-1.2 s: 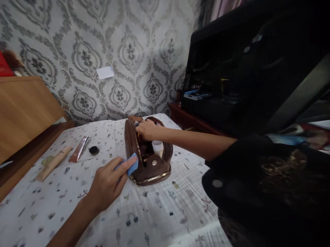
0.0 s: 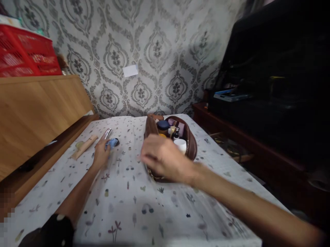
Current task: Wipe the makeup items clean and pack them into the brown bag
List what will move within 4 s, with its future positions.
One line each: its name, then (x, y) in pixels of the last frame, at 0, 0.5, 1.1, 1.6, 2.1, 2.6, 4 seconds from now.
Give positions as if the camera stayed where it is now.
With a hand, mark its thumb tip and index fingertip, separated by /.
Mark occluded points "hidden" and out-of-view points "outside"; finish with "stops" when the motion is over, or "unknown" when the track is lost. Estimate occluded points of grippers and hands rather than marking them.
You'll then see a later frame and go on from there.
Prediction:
blue cloth: (111, 143) (115, 140) (120, 165) (119, 164) (120, 166) (120, 163) (155, 162)
small black round pot: (117, 142) (121, 152) (126, 163) (128, 164) (125, 168) (125, 164) (171, 131)
left hand: (109, 145)/(110, 140) (118, 141)/(117, 137) (124, 165)/(126, 160) (122, 166)/(124, 158) (128, 171)/(125, 158) (125, 169)/(123, 156) (146, 162)/(162, 157)
right hand: (138, 153)/(143, 160) (125, 170)/(123, 171) (123, 171)/(124, 161) (123, 169)/(123, 161) (126, 163)/(123, 164) (126, 165)/(127, 163) (171, 137)/(167, 130)

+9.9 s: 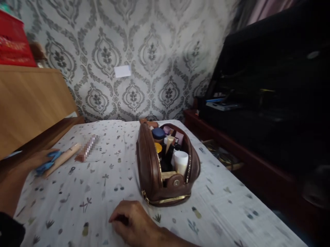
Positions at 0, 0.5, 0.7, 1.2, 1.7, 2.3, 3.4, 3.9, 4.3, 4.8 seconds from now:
blue cloth: (48, 163) (55, 160) (87, 193) (101, 212) (112, 211) (108, 213) (111, 224) (111, 214) (108, 215) (106, 225)
green jar with dark lid: hidden (65, 151) (101, 178) (119, 201) (124, 206) (123, 207) (124, 202) (125, 204) (120, 208) (120, 216)
left hand: (56, 151)/(59, 151) (67, 155)/(63, 152) (96, 180)/(96, 167) (107, 195)/(112, 183) (121, 196)/(124, 193) (117, 216)/(123, 192) (114, 192)/(121, 181) (126, 212)/(125, 189) (120, 223)/(120, 189) (125, 234)/(124, 203)
right hand: (116, 227)/(106, 225) (113, 219)/(107, 213) (118, 200)/(113, 186) (111, 219)/(115, 187) (113, 233)/(121, 183) (114, 230)/(119, 184) (116, 219)/(119, 191) (120, 215)/(120, 195) (114, 225)/(114, 197) (120, 227)/(112, 199)

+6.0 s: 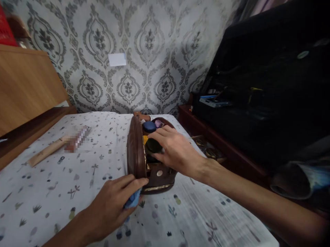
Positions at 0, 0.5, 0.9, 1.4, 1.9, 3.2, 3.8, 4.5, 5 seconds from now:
blue cloth: (133, 198) (132, 201) (130, 202) (95, 183) hidden (78, 144) (67, 186) (94, 180) (73, 180)
green jar with dark lid: (154, 145) (152, 151) stops
shiny rose-gold tube: (77, 139) (77, 139) (77, 139) (77, 139) (77, 139) (79, 135) (89, 179) (100, 181) (87, 185)
left hand: (138, 196)/(149, 180) (136, 197)/(149, 180) (134, 198)/(148, 181) (103, 175)/(105, 169) unknown
right hand: (154, 151)/(149, 142) (156, 156)/(155, 151) (153, 153)/(150, 150) (115, 203)/(129, 204) (92, 199)/(91, 195) (89, 193)/(92, 191) (98, 178)/(102, 168) (95, 184)/(100, 180) (93, 186)/(100, 177)

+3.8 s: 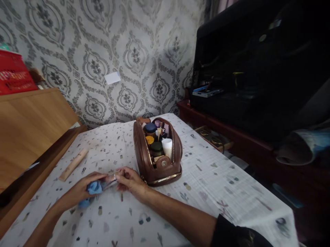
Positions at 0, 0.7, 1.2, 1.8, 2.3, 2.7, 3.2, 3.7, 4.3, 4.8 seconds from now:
blue cloth: (92, 191) (112, 182) (95, 186) (109, 187) (94, 178) (79, 180) (101, 180) (99, 173) (95, 179) (98, 187)
shiny rose-gold tube: (108, 180) (116, 182) (105, 187) (108, 187) (104, 185) (98, 187) (106, 185) (103, 186) (102, 192) (99, 201)
left hand: (100, 190)/(105, 176) (114, 180)/(117, 174) (96, 183)/(98, 181) (108, 186)/(112, 175) (98, 176)/(97, 183) (82, 176)/(84, 184) (104, 179)/(105, 181) (103, 171)/(101, 180) (99, 175)/(96, 186) (112, 178)/(97, 194)
right hand: (115, 177)/(117, 171) (113, 183)/(117, 181) (113, 184)/(117, 179) (114, 182)/(115, 176) (113, 183)/(117, 177) (111, 189)/(114, 180) (113, 188)/(117, 174) (113, 187)/(115, 179) (110, 193)/(114, 181) (110, 201)/(106, 188)

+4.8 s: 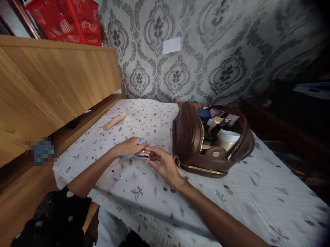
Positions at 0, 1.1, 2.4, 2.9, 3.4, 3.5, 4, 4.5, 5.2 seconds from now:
blue cloth: (138, 144) (135, 141) (132, 145) (132, 143) (133, 144) (133, 144) (134, 146) (150, 173) (171, 162)
shiny rose-gold tube: (143, 154) (149, 141) (148, 149) (149, 150) (150, 157) (150, 157) (149, 143) (169, 132) (220, 144)
left hand: (151, 143)/(136, 150) (143, 129)/(143, 130) (140, 127)/(140, 138) (139, 127)/(142, 131) (141, 129)/(141, 138) (141, 129)/(142, 137) (139, 126)/(140, 133) (171, 143)/(158, 154) (183, 140)/(174, 148)
right hand: (146, 160)/(145, 148) (150, 150)/(150, 151) (150, 157)/(151, 150) (152, 146)/(148, 152) (151, 147)/(147, 156) (151, 147)/(147, 156) (160, 155)/(149, 139) (170, 148)/(175, 152) (212, 152)/(203, 149)

